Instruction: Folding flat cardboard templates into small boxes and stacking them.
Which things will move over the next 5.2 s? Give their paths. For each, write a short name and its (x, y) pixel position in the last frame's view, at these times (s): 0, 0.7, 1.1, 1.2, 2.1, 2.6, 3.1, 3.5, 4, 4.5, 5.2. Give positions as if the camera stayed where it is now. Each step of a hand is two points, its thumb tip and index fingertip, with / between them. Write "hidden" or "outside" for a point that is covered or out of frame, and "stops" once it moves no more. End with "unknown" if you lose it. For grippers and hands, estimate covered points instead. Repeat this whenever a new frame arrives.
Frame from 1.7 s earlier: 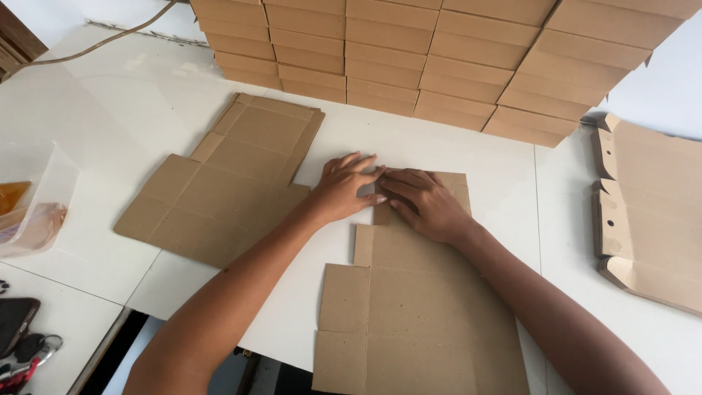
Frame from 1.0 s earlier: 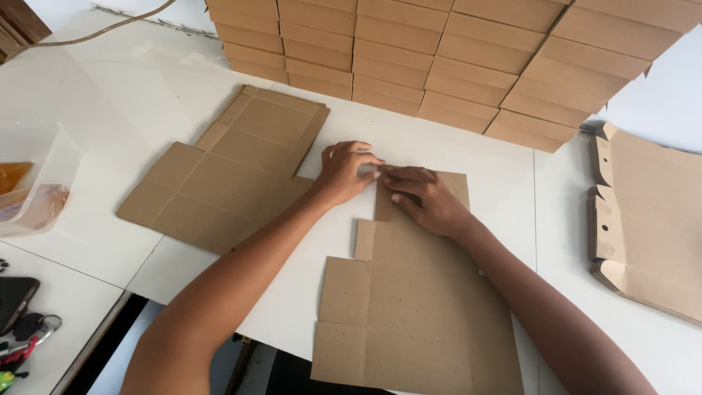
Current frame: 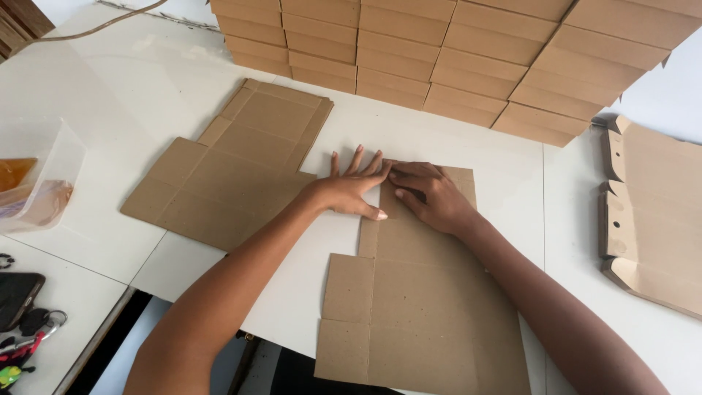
flat brown cardboard box template: (426, 274) (423, 270) (428, 273) (426, 271) (424, 267) (429, 260) (432, 254) (431, 253) (434, 254) stops
left hand: (387, 218)/(390, 166) (400, 194)/(394, 158) (406, 202)/(393, 159) (405, 191)/(394, 156) (385, 218)/(383, 172) (370, 174)/(379, 166) (360, 201)/(372, 197) (383, 211)/(383, 189) (400, 222)/(404, 169) (414, 218)/(409, 156) (415, 226)/(412, 159)
right hand: (393, 190)/(389, 181) (406, 177)/(400, 160) (406, 184)/(395, 171) (405, 183)/(394, 173) (400, 184)/(400, 181) (409, 186)/(411, 178) (413, 181)/(414, 173) (395, 197)/(411, 167) (398, 193)/(400, 159) (401, 188)/(398, 170) (396, 202)/(399, 171)

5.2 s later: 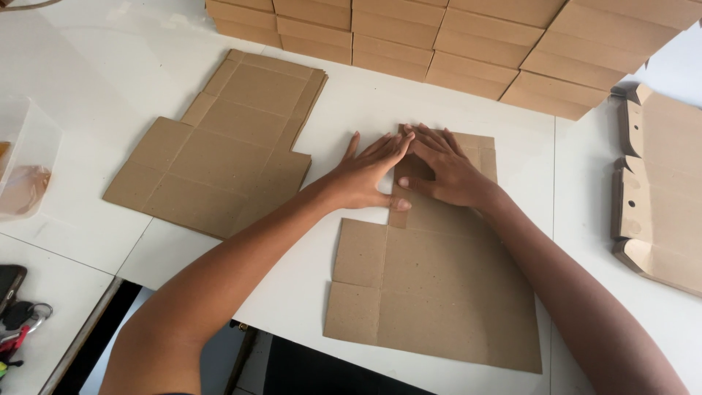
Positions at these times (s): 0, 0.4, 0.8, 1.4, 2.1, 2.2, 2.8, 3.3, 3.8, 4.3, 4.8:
left hand: (416, 209)/(413, 136) (415, 214)/(414, 136) (412, 190)/(410, 140) (417, 188)/(416, 135) (423, 217)/(415, 158) (419, 202)/(411, 159) (418, 201)/(409, 146) (414, 189)/(410, 149) (411, 238)/(407, 172) (372, 221)/(363, 204) (382, 210)/(367, 201)
right hand: (395, 183)/(399, 148) (398, 179)/(398, 135) (403, 177)/(400, 136) (407, 177)/(428, 118) (399, 186)/(409, 122) (399, 187)/(410, 119) (398, 196)/(411, 116) (412, 183)/(409, 119) (409, 177)/(405, 123) (412, 161)/(423, 127) (411, 184)/(424, 129)

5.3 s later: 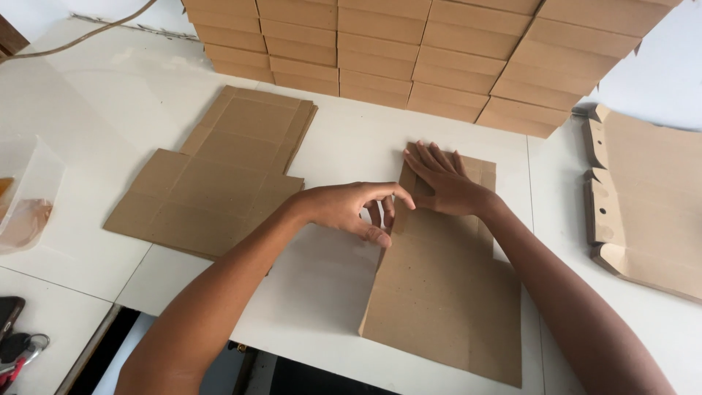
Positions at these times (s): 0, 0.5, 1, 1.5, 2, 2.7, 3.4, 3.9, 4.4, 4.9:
flat brown cardboard box template: (439, 249) (440, 249) (442, 253) (445, 251) (446, 248) (446, 245) (449, 241) stops
left hand: (393, 243)/(409, 204) (342, 268)/(382, 211) (353, 291)/(352, 218) (392, 270)/(415, 238) (420, 252)/(418, 202) (400, 236)/(399, 195) (417, 280)/(420, 199) (415, 277)/(420, 197) (410, 232)/(418, 198) (415, 237)/(418, 200)
right hand: (403, 202)/(405, 153) (399, 200)/(405, 151) (400, 200)/(404, 153) (403, 200)/(407, 157) (422, 171)/(409, 150) (413, 186)/(407, 156) (418, 272)/(406, 246) (408, 294)/(402, 253) (408, 308)/(438, 302) (418, 343)/(390, 313)

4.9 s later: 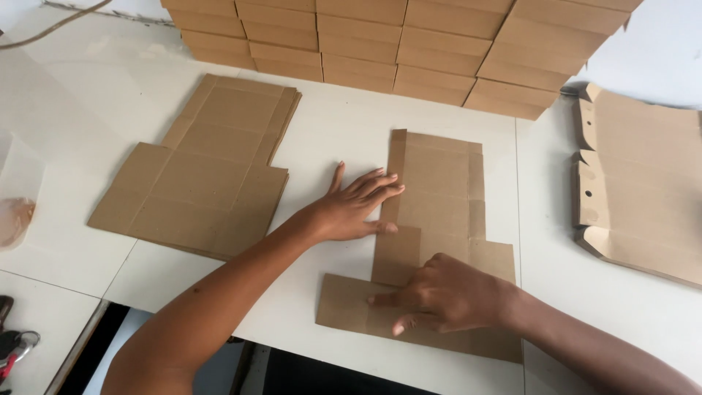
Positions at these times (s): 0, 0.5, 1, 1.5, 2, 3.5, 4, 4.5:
flat brown cardboard box template: (432, 233) (429, 222) (431, 222) (411, 252) (409, 248) (438, 219) stops
left hand: (396, 228)/(400, 190) (393, 206)/(396, 179) (366, 181)/(379, 163) (376, 180)/(374, 142) (366, 183)/(376, 164) (379, 223)/(387, 201) (360, 194)/(362, 190) (348, 167)/(336, 171)
right hand: (395, 334)/(371, 304) (382, 281)/(370, 261) (382, 268)/(364, 229) (369, 300)/(340, 270) (365, 288)/(355, 234) (399, 223)/(405, 183) (400, 224)/(401, 191) (401, 225)/(396, 198)

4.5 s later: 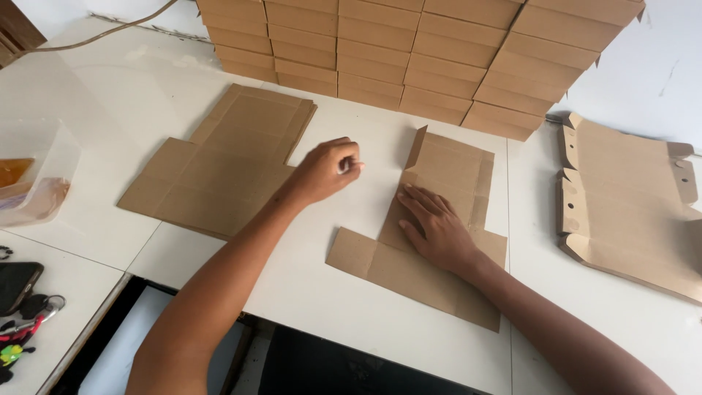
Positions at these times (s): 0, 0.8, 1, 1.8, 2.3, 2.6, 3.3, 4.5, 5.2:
flat brown cardboard box template: (437, 219) (410, 240) (408, 239) (410, 240) (404, 230) stops
left hand: (359, 167)/(348, 169) (387, 189)/(385, 161) (391, 194)/(384, 161) (397, 199)/(381, 165) (391, 188)/(378, 154) (390, 188)/(378, 155) (397, 213)/(396, 177) (384, 241)/(401, 193) (387, 240)/(403, 190)
right hand: (403, 221)/(399, 198) (368, 285)/(354, 252) (370, 267)/(358, 233) (364, 309)/(360, 253) (310, 349)/(300, 275) (310, 340)/(307, 312) (389, 321)/(362, 303) (378, 369)/(351, 315) (358, 379)/(347, 293)

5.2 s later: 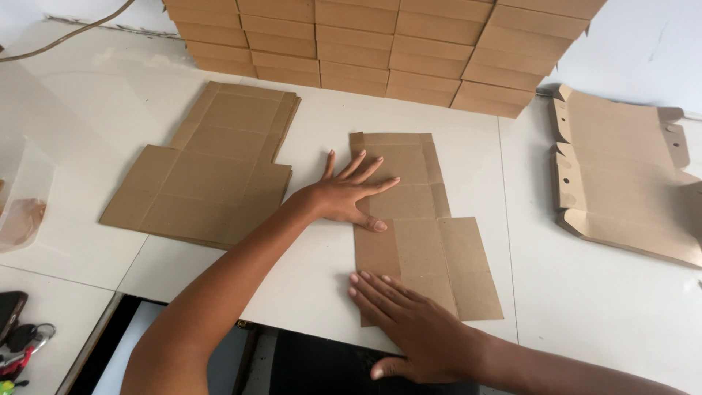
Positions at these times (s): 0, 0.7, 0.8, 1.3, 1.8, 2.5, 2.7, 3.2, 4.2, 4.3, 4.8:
flat brown cardboard box template: (404, 221) (405, 220) (405, 221) (403, 221) (412, 218) (420, 232) (421, 233) (422, 242) stops
left hand: (385, 232)/(397, 179) (386, 233)/(398, 180) (385, 234)/(397, 180) (382, 239)/(398, 180) (389, 141)/(383, 124) (384, 157)/(387, 141) (390, 162)/(395, 144) (398, 170)/(406, 162) (409, 179)/(415, 163) (410, 178)/(416, 162) (407, 172)/(416, 160)
right hand: (368, 378)/(348, 291) (352, 363)/(352, 271) (355, 376)/(352, 281) (382, 375)/(358, 328) (436, 146)/(444, 127) (427, 154)/(430, 124) (432, 154)/(435, 119) (436, 145)/(438, 130) (421, 153)/(419, 142) (418, 150)/(417, 141) (418, 148)/(414, 141)

